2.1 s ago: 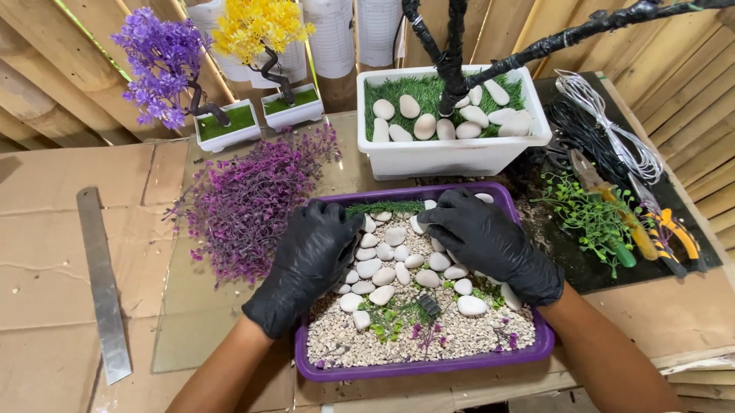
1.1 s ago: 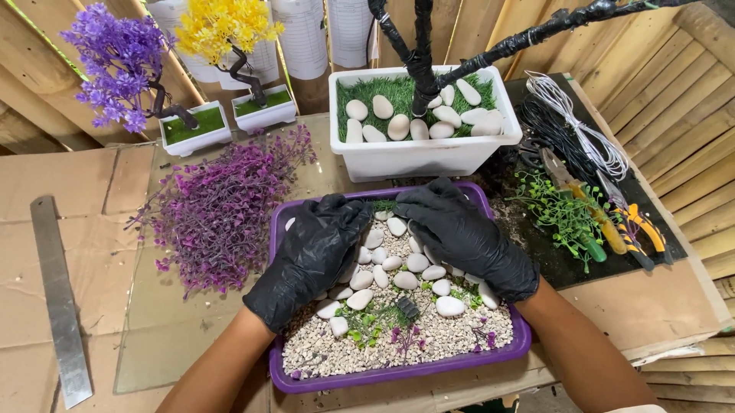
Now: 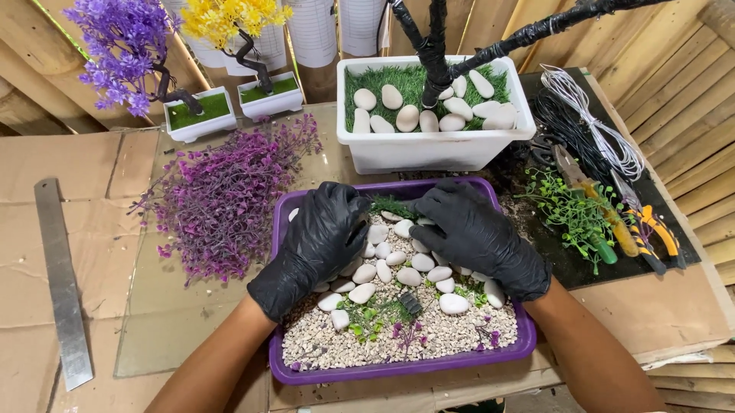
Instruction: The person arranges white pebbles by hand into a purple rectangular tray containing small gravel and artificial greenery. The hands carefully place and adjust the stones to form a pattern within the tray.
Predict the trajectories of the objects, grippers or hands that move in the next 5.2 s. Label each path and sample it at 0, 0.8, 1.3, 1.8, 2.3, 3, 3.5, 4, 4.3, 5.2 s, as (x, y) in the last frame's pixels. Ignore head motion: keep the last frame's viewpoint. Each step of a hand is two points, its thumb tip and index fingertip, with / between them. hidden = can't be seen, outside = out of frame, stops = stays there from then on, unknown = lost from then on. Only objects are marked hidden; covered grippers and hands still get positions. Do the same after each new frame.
artificial grass strip: (389, 205) (412, 208) (412, 208) (412, 207) (407, 205) (375, 208) stops
left hand: (368, 226)/(369, 203) (375, 240)/(385, 210) (378, 236)/(385, 210) (374, 237)/(382, 212) (361, 225)/(370, 202) (304, 205)/(293, 191) (297, 209)/(288, 196) (294, 190)/(280, 182) (303, 211)/(288, 186) (309, 225)/(302, 220)
right hand: (411, 226)/(410, 202) (447, 192)/(448, 186) (458, 194)/(467, 184) (440, 207)/(445, 193) (443, 208)/(434, 197) (426, 206)/(417, 195) (427, 206)/(419, 195) (425, 211)/(416, 194) (424, 215)/(419, 198) (424, 216)/(418, 201)

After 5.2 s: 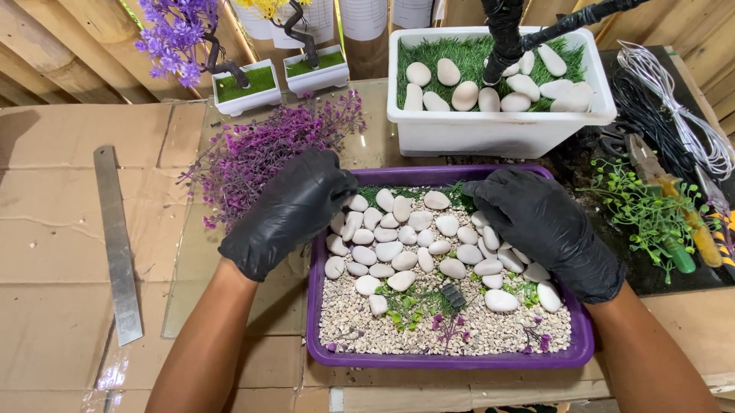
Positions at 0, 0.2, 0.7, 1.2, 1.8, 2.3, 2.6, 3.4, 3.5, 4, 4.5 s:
oblong white pebble: hidden hidden hidden (359, 192) (440, 73) stops
left hand: (350, 206)/(344, 200) (343, 205)/(336, 194) (331, 218)/(325, 194) (361, 196)/(363, 185) (444, 70)/(443, 60) (378, 111)/(375, 107) (349, 199)/(355, 188) (371, 190)/(357, 196) (375, 202)/(363, 206) (353, 231)/(347, 218) (353, 224)/(362, 201)

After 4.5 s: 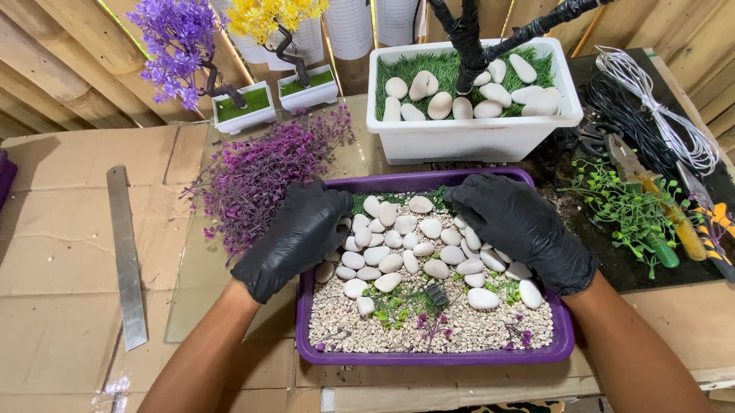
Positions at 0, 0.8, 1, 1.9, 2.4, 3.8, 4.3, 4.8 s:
oval white pebble: hidden (351, 202) (355, 203) (341, 222) (340, 214) hidden hidden hidden
left hand: (342, 229)/(351, 207) (339, 209)/(339, 202) (346, 213)/(343, 206) (337, 221)/(331, 210) (339, 222)/(328, 206) (350, 243)/(337, 229) (360, 251)/(361, 234) (351, 241)/(341, 221)

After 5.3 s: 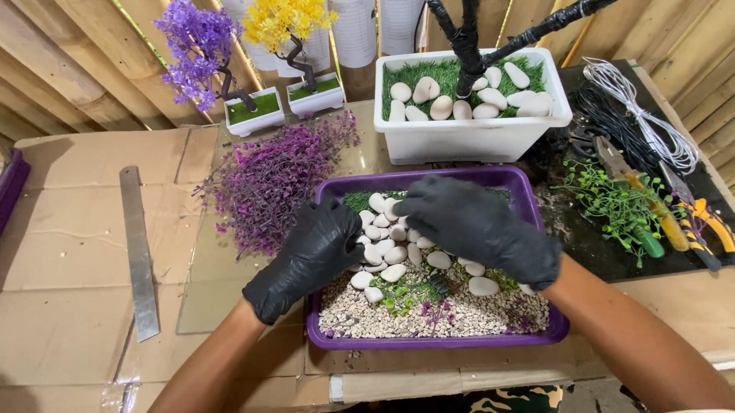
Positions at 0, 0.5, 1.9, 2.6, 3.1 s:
small white pebble: (363, 241) hidden (392, 178) (404, 84) (421, 91)
left hand: (359, 255)/(346, 243) (342, 243)/(342, 231) (341, 243)/(343, 231) (338, 244)/(343, 225) (343, 247)/(343, 234)
right hand: (408, 222)/(404, 218) (407, 250)/(409, 246) (399, 189)/(395, 169) (409, 87)/(407, 77) (397, 199)/(390, 189)

